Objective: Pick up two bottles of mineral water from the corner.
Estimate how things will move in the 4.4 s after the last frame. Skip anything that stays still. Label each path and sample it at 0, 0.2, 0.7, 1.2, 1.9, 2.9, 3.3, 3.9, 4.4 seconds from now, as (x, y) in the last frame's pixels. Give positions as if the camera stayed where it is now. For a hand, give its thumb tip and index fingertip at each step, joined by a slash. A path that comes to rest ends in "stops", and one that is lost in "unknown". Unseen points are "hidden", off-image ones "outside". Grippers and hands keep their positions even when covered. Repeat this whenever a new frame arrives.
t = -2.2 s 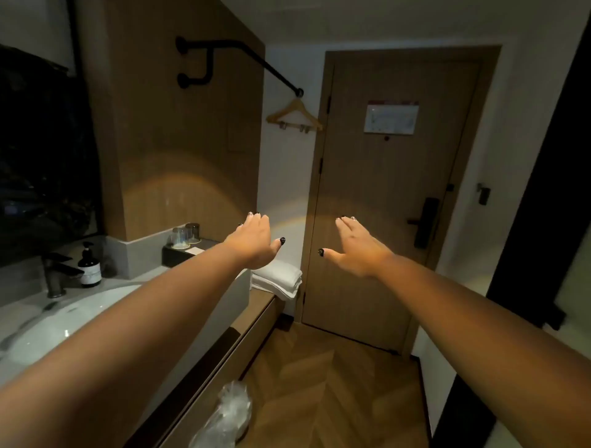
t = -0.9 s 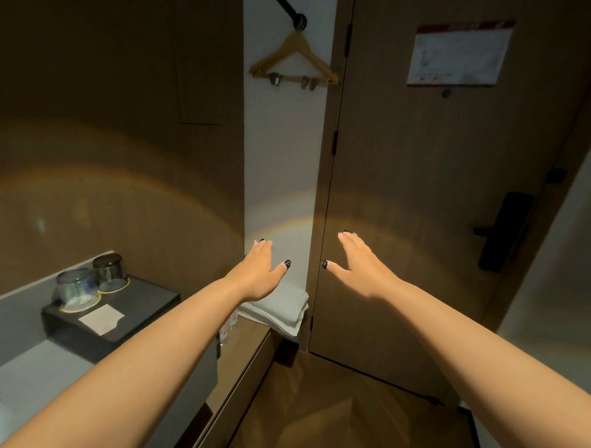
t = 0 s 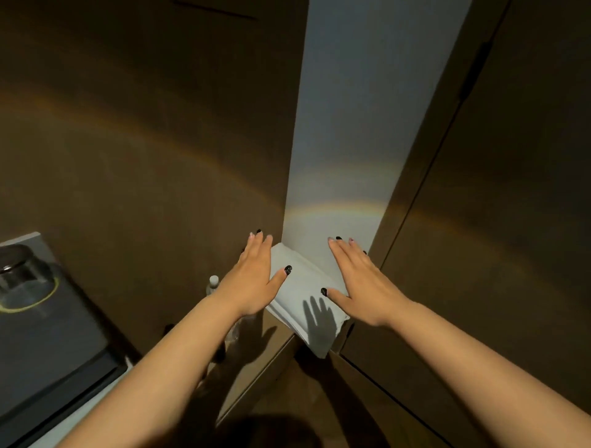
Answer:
clear water bottle with white cap: hidden hidden (232, 316) (232, 316) (233, 313) (225, 322) (230, 317) (240, 326) (243, 335)
left hand: (286, 266)/(270, 230) (275, 246)/(259, 222) (254, 233)/(236, 226) (237, 265)/(225, 264) (235, 300)/(227, 297) (199, 301)/(205, 305) (218, 293)/(229, 291) (237, 303)/(233, 304) (231, 309)/(236, 314)
right hand: (322, 285)/(330, 234) (308, 253)/(317, 215) (285, 237)/(291, 216) (268, 262)/(265, 248) (259, 291)/(253, 280) (246, 322)/(241, 304) (241, 319)/(238, 315) (240, 289)/(246, 282) (245, 287)/(252, 285)

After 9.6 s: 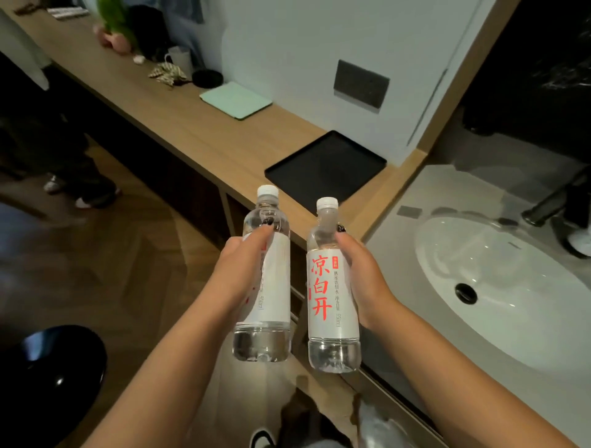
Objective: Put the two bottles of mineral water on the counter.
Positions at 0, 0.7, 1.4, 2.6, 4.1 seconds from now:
clear water bottle with white cap: (264, 277) (246, 157) (259, 97) (289, 86) (251, 45)
clear water bottle with white cap: (331, 288) (290, 143) (284, 84) (300, 80) (268, 51)
left hand: (271, 224)/(271, 238) (256, 113)/(259, 134) (273, 80)/(272, 88) (291, 97)/(291, 86) (305, 88)/(332, 64)
right hand: (332, 235)/(320, 244) (291, 129)/(295, 134) (294, 88)/(299, 94) (297, 98)/(314, 94) (322, 132)/(361, 117)

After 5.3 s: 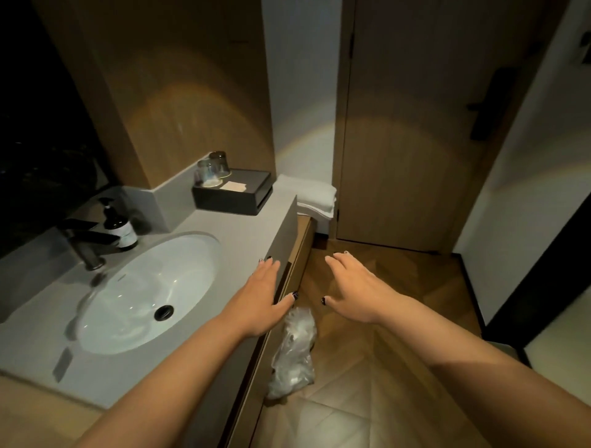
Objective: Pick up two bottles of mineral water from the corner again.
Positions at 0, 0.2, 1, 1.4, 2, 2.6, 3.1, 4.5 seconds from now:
clear water bottle with white cap: hidden hidden (262, 206) (262, 206) (262, 206) (262, 206) (262, 206) (261, 192)
clear water bottle with white cap: hidden hidden (271, 203) (271, 203) (271, 203) (271, 203) (271, 203) (270, 190)
left hand: (295, 290)/(279, 253) (294, 260)/(282, 233) (324, 202)/(315, 188) (339, 183)/(324, 176) (321, 169)/(307, 165) (292, 164)/(279, 165) (277, 167)/(267, 168) (256, 185)/(254, 184)
right hand: (321, 296)/(325, 252) (322, 266)/(327, 234) (346, 211)/(349, 195) (362, 178)/(360, 166) (336, 163)/(332, 154) (304, 157)/(301, 153) (288, 160)/(282, 160) (272, 178)/(268, 177)

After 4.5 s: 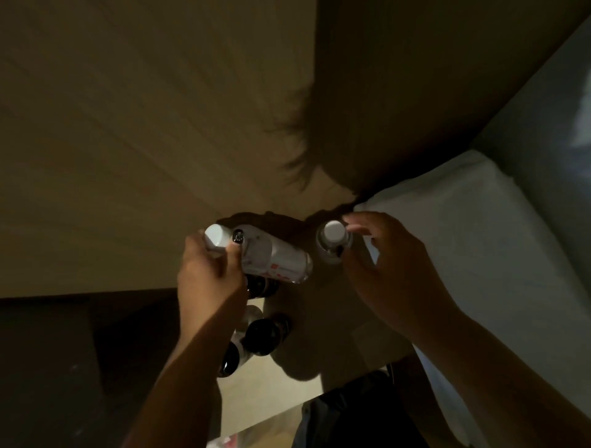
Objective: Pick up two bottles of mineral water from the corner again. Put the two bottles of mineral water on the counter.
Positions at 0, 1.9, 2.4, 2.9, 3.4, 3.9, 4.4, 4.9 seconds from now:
clear water bottle with white cap: (333, 241) hidden hidden outside hidden hidden hidden hidden

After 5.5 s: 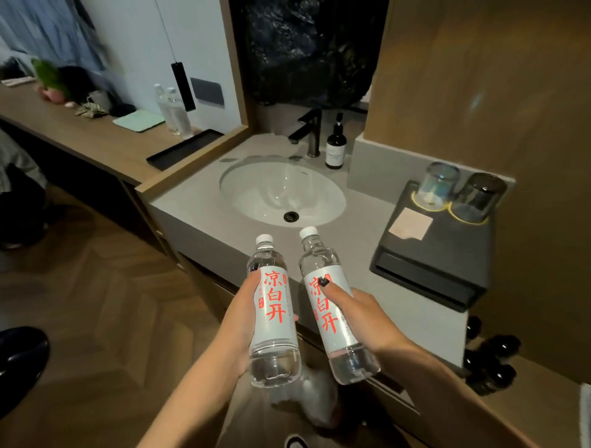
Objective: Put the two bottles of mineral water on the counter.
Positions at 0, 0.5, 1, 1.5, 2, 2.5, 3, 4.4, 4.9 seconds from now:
clear water bottle with white cap: (272, 312) (192, 228) (104, 171) (100, 143) (92, 110) (80, 98) (101, 97) (147, 104) (147, 105)
clear water bottle with white cap: (332, 307) (249, 229) (159, 179) (145, 144) (130, 115) (116, 103) (134, 101) (159, 115) (160, 115)
left hand: (273, 271)/(285, 289) (191, 193)/(202, 210) (110, 145)/(118, 159) (100, 120)/(113, 134) (89, 88)/(103, 102) (81, 77)/(94, 93) (106, 83)/(113, 98) (143, 109)/(151, 101) (142, 112)/(148, 102)
right hand: (322, 283)/(319, 297) (240, 210)/(239, 226) (153, 159)/(156, 176) (140, 129)/(145, 143) (126, 101)/(131, 115) (114, 91)/(119, 102) (132, 96)/(135, 101) (150, 114)/(166, 115) (149, 117)/(168, 115)

